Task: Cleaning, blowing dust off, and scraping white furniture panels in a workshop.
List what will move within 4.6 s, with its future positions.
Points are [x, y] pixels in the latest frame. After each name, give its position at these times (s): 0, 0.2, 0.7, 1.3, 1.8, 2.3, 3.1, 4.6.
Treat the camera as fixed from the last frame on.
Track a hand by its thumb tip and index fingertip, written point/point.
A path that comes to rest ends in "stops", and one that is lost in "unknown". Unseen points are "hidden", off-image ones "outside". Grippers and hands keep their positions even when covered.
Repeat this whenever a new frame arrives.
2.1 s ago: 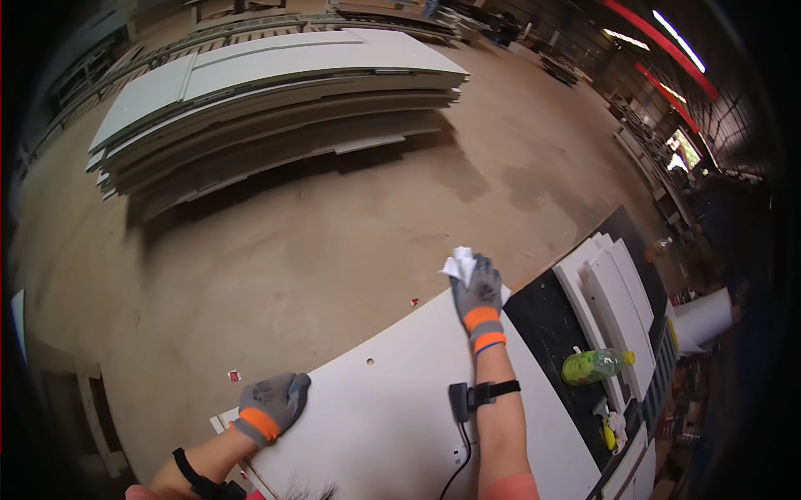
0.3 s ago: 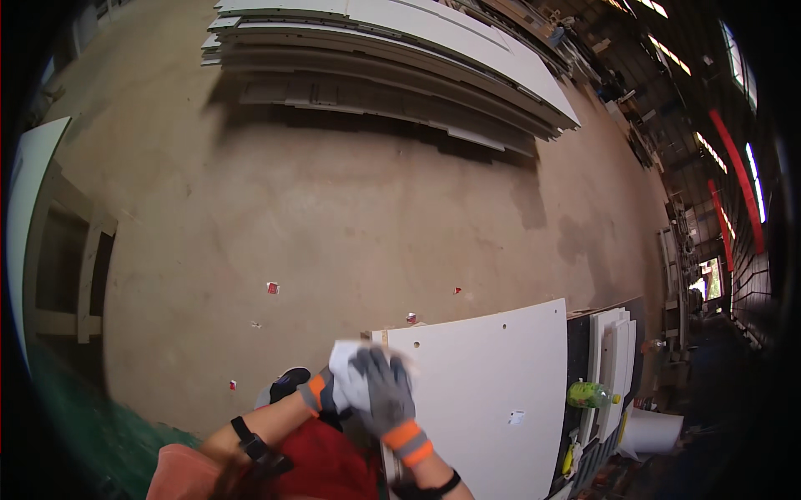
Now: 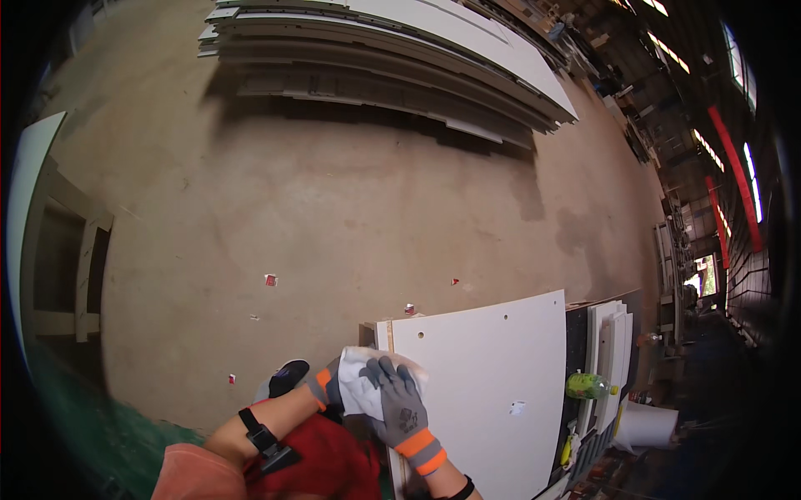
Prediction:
white wiping cloth: [368, 380] [364, 329] [362, 332] [389, 327] [387, 325] [357, 357] outside outside
left hand: [374, 378]/[388, 361] [362, 360]/[385, 355] [364, 361]/[383, 351] [384, 381]/[396, 369] [383, 383]/[393, 373] [399, 291]/[404, 285] [459, 378]/[476, 359] [451, 452]/[475, 434]
right hand: [366, 402]/[355, 369] [357, 357]/[353, 321] [358, 347]/[362, 315] [379, 350]/[387, 313] [376, 345]/[392, 311] [336, 359]/[368, 331] outside/[411, 495] outside

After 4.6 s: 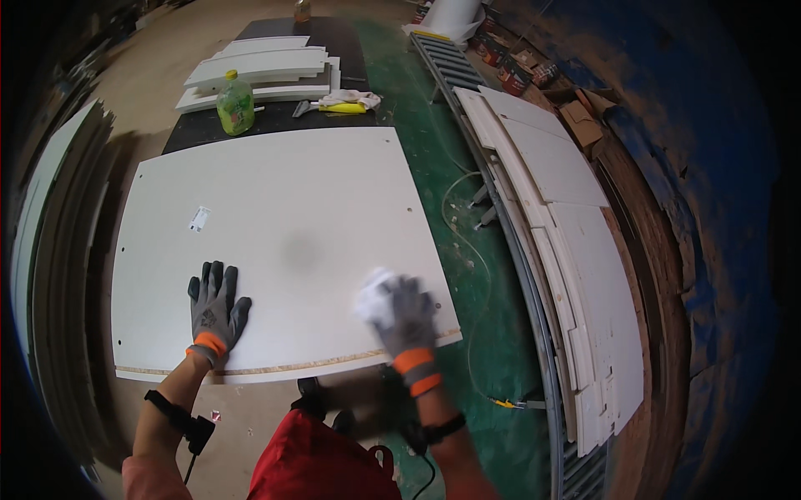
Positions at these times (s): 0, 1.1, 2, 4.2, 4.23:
white wiping cloth: [382, 297] [390, 135] [411, 171] [134, 315] [135, 349]
left hand: [243, 301]/[228, 269] [255, 321]/[237, 287] [127, 319]/[117, 314] [109, 379]/[120, 376] [109, 370]/[119, 366]
right hand: [373, 322]/[388, 287] [383, 147]/[400, 129] [393, 181]/[420, 163] [142, 312]/[137, 285] [147, 344]/[131, 317]

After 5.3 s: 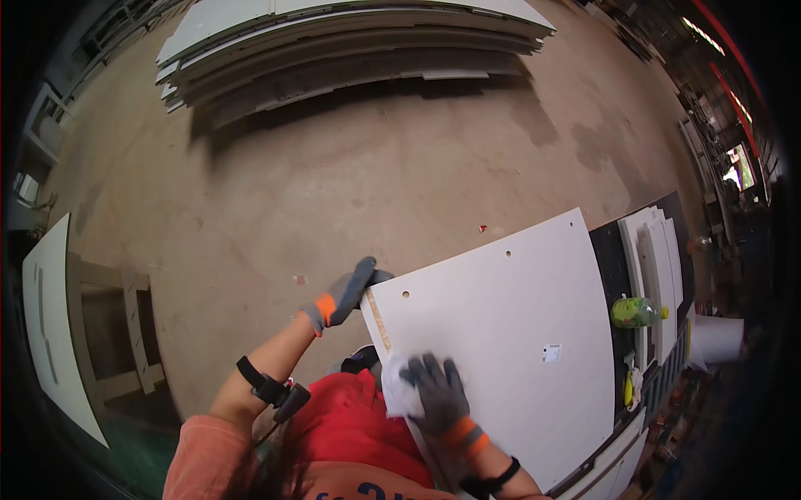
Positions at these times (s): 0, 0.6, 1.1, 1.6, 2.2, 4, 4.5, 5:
large white furniture panel: [513, 369] [513, 369] [513, 369] [510, 387] [512, 384] [547, 360] [557, 365] [557, 365]
white wiping cloth: [404, 384] [348, 293] [460, 345] outside [534, 490] [619, 437] [650, 301] [654, 311]
left hand: [377, 268]/[387, 279] [270, 272]/[291, 289] [318, 217]/[332, 232] [469, 219]/[454, 215] [459, 203]/[447, 190] [479, 238]/[458, 238] [473, 235]/[451, 236] [469, 233]/[448, 237]
right hand: [406, 405]/[405, 368] [350, 306]/[366, 270] [441, 355]/[449, 331] [503, 499]/outside [518, 481]/[532, 491] [621, 444]/[624, 432] [643, 307]/[663, 292] [603, 422]/[621, 425]

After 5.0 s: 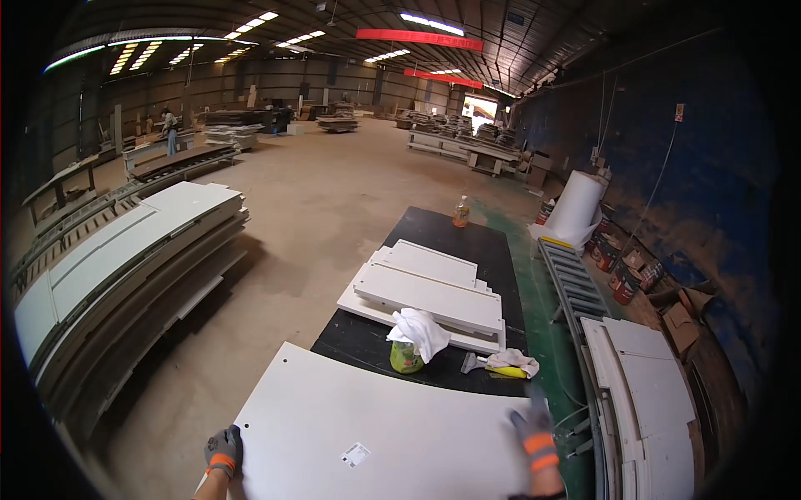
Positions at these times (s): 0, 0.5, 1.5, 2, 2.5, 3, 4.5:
large white furniture panel: [382, 452] [353, 459] [114, 444] [65, 392] [77, 316] [95, 271] [82, 251]
right hand: [515, 420]/[539, 397] [554, 449]/[561, 450] [299, 446]/[310, 444] [182, 356]/[196, 377] [188, 311]/[198, 314] [157, 284]/[166, 290] [121, 305]/[124, 321]

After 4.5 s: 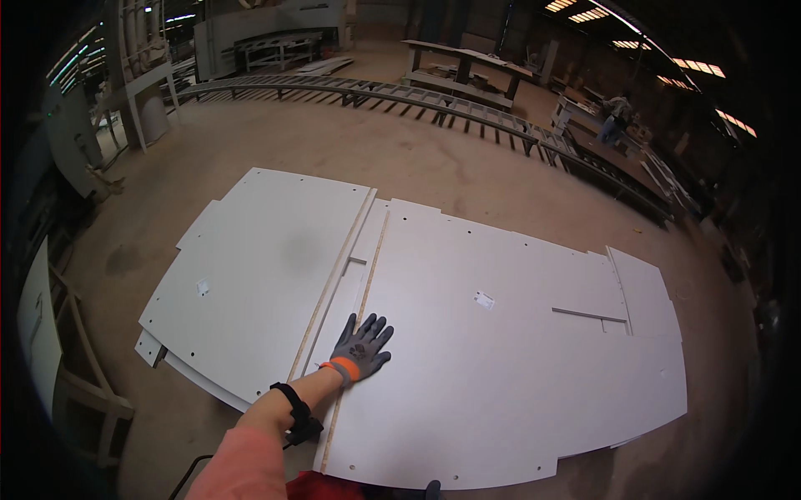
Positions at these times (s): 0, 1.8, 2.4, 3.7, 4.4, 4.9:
large white furniture panel: [463, 344] [498, 347] outside stops
left hand: [387, 355]/[388, 329] [354, 313]/[357, 287] outside unknown
right hand: [437, 482]/[417, 485] [440, 446]/[419, 460] outside unknown

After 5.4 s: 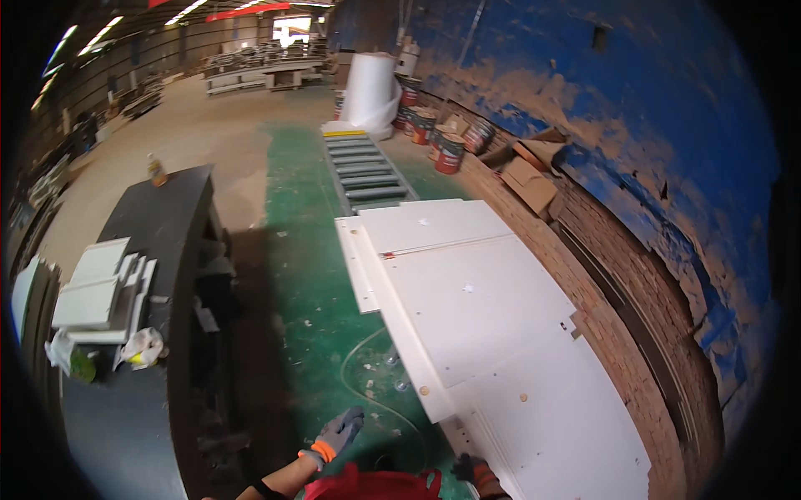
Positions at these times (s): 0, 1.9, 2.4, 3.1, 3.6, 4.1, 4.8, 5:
yellow air blow gun with hose: hidden outside [442, 494] [424, 490] [407, 485] outside outside [491, 450]
left hand: [370, 422]/[371, 410] [324, 312]/[321, 315] [323, 196]/[321, 192] [409, 466]/[423, 468] [318, 409]/[316, 416] [298, 337]/[301, 343] [305, 347]/[315, 347] [364, 372]/[371, 368]
right hand: [477, 461]/[471, 465] [342, 426]/[342, 429] [341, 433]/[342, 428] [351, 452]/[339, 442] outside/[404, 495] outside outside/[585, 498] [480, 454]/[483, 444]

